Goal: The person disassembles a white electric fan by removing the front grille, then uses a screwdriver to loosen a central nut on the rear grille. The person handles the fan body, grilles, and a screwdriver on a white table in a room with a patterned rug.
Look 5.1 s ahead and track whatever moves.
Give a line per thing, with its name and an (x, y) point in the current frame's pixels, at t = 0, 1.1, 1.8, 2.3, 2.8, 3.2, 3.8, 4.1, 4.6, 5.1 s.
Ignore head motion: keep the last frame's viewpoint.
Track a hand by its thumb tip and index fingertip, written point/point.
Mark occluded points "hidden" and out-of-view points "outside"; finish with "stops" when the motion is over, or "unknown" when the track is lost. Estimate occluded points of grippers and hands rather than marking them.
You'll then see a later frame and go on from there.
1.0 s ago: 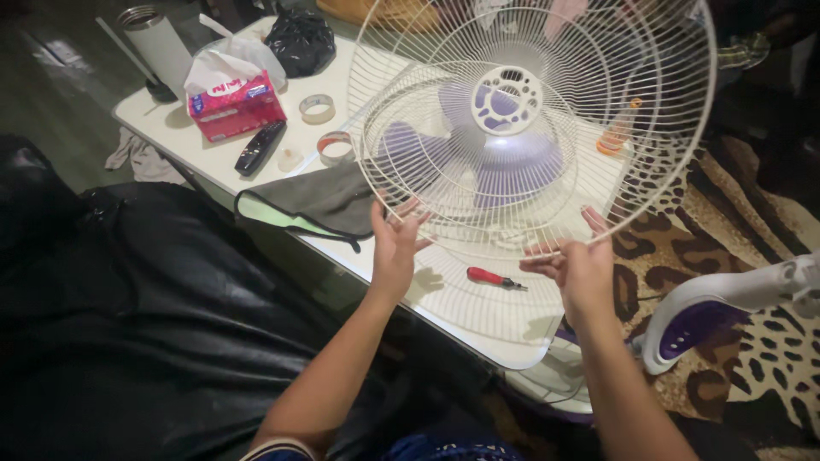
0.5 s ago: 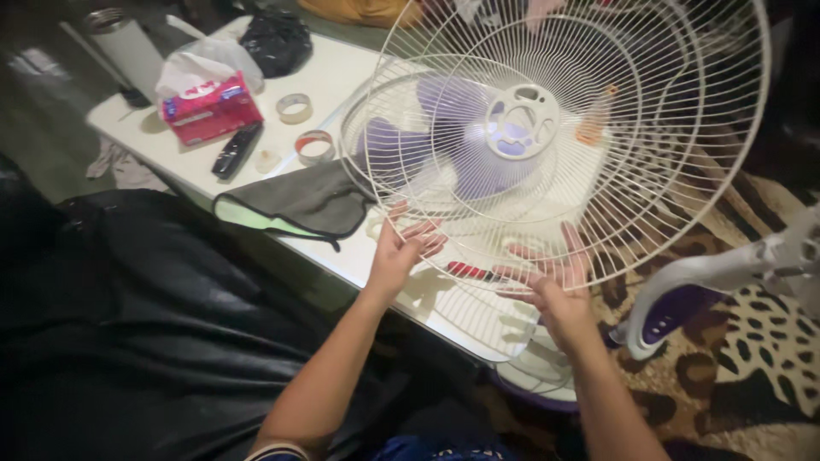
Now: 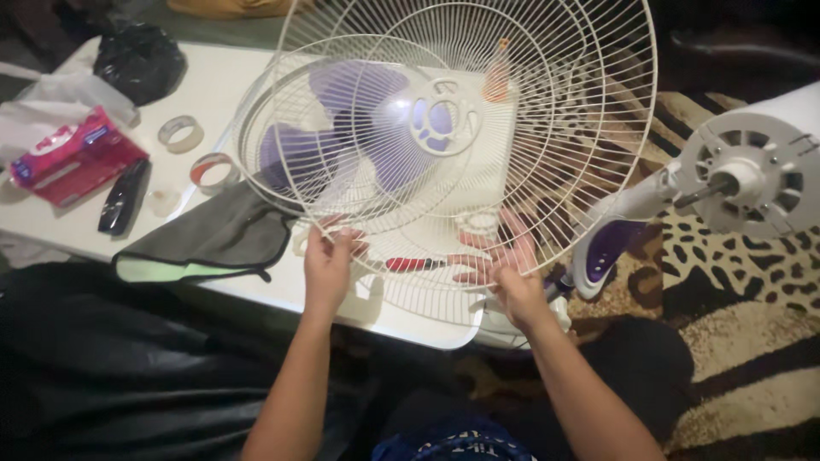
white wire rear fan grille with plastic hub: (445, 118) (500, 140) (651, 155) (653, 187) (667, 202) (717, 191) (772, 183) (770, 181) (765, 197) (745, 190)
left hand: (347, 230)/(340, 213) (350, 285)/(331, 269) (433, 248)/(413, 219) (629, 232)/(636, 177) (695, 262)/(703, 209) (729, 246)/(736, 184) (784, 226)/(798, 188) (779, 214)/(800, 184) (789, 221)/(797, 201) (787, 215)/(781, 198)
right hand: (493, 272)/(502, 213) (535, 305)/(563, 252) (606, 325)/(666, 288) (609, 341)/(665, 306) (631, 345)/(684, 309) (642, 338)/(705, 307) (669, 326)/(737, 298) (672, 328)/(739, 295) (680, 322)/(736, 302) (740, 315)/(744, 292)

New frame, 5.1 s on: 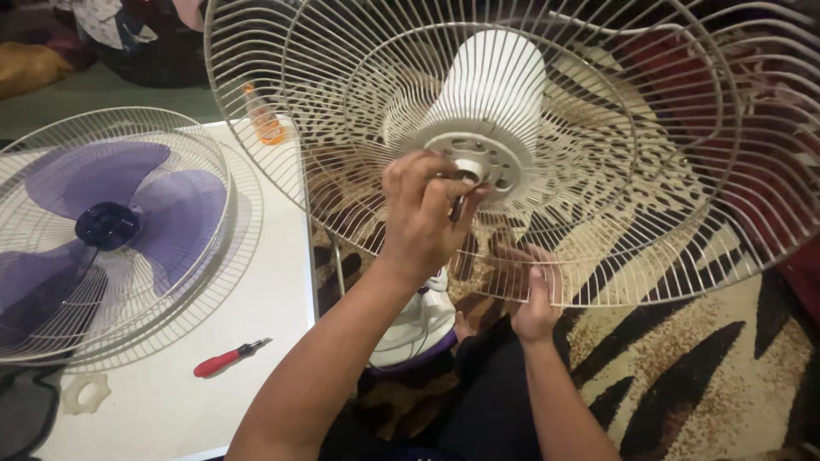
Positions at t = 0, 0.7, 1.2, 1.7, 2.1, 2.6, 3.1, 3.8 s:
white wire rear fan grille with plastic hub: (471, 166) (468, 156) (470, 153) (470, 156) (470, 154) (475, 155) (488, 144) (492, 142)
left hand: (487, 193)/(465, 185) (483, 190)/(459, 184) (490, 188)/(451, 185) (488, 189)/(452, 178) (488, 182)/(452, 176) (492, 187)/(459, 178) (483, 184)/(477, 164) (473, 177)/(478, 169)
right hand: (537, 268)/(533, 243) (600, 255)/(596, 230) (649, 243)/(659, 216) (616, 259)/(618, 236) (579, 282)/(596, 232) (509, 261)/(499, 246) (520, 254)/(510, 238) (564, 319)/(602, 327)

